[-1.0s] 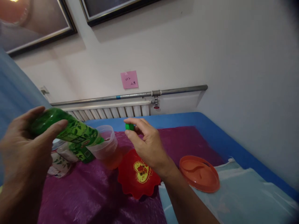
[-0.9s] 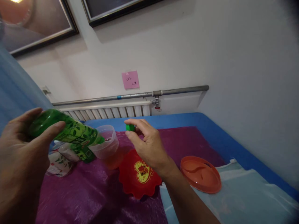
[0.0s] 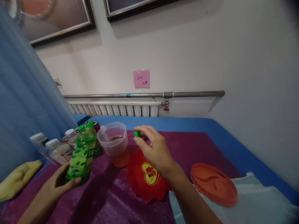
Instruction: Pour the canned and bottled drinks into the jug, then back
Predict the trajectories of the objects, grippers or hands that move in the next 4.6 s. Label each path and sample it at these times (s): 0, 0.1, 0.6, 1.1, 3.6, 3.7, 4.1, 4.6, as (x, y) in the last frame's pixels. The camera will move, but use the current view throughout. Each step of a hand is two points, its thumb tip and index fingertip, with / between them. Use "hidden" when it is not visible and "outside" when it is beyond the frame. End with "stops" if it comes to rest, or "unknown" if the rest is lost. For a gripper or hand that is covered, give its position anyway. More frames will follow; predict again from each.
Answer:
green tea bottle: (83, 157) (87, 162) (102, 183) (107, 191) (79, 153) stops
green bottle cap: (137, 134) (132, 137) (114, 151) (110, 155) hidden hidden hidden hidden
left hand: (80, 174)/(75, 160) (85, 184)/(80, 167) (94, 206)/(95, 181) (105, 201)/(108, 180) unknown
right hand: (136, 137)/(131, 131) (131, 141)/(127, 133) (113, 156)/(107, 145) (109, 160)/(102, 148) (151, 162)/(145, 156) (170, 161)/(166, 154) (193, 151)/(191, 146) (205, 151)/(204, 145)

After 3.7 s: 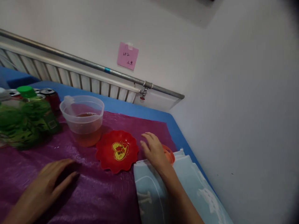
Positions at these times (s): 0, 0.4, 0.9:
left hand: (74, 173)/(76, 164) (108, 141)/(108, 133) (129, 126)/(125, 119)
right hand: (142, 141)/(139, 135) (158, 134)/(157, 131) (164, 135)/(164, 130)

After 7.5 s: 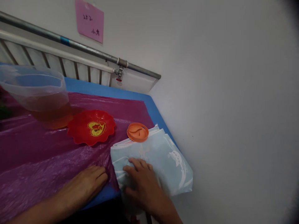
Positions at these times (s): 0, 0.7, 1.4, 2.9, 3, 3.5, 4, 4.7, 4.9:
clear plastic jug: (42, 98) (42, 98) (42, 98) (42, 98) (42, 98) (42, 98) (42, 98) (47, 97) (40, 92)
left hand: (102, 179)/(104, 182) (91, 175)/(99, 177) (87, 187)/(91, 184) (75, 171)/(82, 151) (82, 176)/(86, 155) (43, 150)/(37, 135) (32, 87)/(1, 57) (38, 82)/(16, 84) (31, 76)/(3, 82)
right hand: (126, 187)/(122, 170) (133, 178)/(126, 175) (122, 179)/(115, 173) (127, 154)/(129, 145) (130, 155)/(134, 144) (133, 151)/(137, 141) (127, 146)/(130, 137) (127, 145)/(129, 139) (126, 145)/(129, 139)

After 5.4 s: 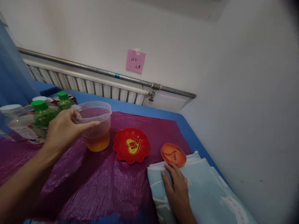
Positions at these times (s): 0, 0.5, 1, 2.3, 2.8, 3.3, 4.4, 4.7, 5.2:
clear plastic jug: (95, 126) (97, 129) (99, 133) stops
orange jug lid: (173, 155) (172, 153) (147, 145) (97, 108) (98, 113) (103, 111) (100, 121) (96, 114) (96, 114)
right hand: (164, 172)/(164, 165) (176, 164)/(174, 161) (159, 169)/(153, 162) (127, 144)/(122, 131) (141, 134)/(136, 125) (140, 135)/(135, 128) (139, 135)/(132, 134) (138, 138)/(131, 134) (142, 127)/(137, 132)

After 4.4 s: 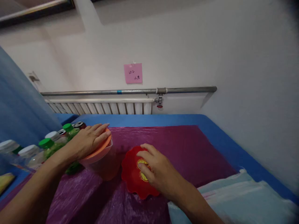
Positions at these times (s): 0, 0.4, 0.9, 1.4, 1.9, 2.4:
orange jug lid: (98, 149) (92, 143) stops
left hand: (101, 136)/(110, 133) (79, 121)/(82, 115) (42, 168)/(62, 175) unknown
right hand: (142, 161)/(134, 162) (142, 166)/(133, 161) (143, 153)/(140, 158) unknown

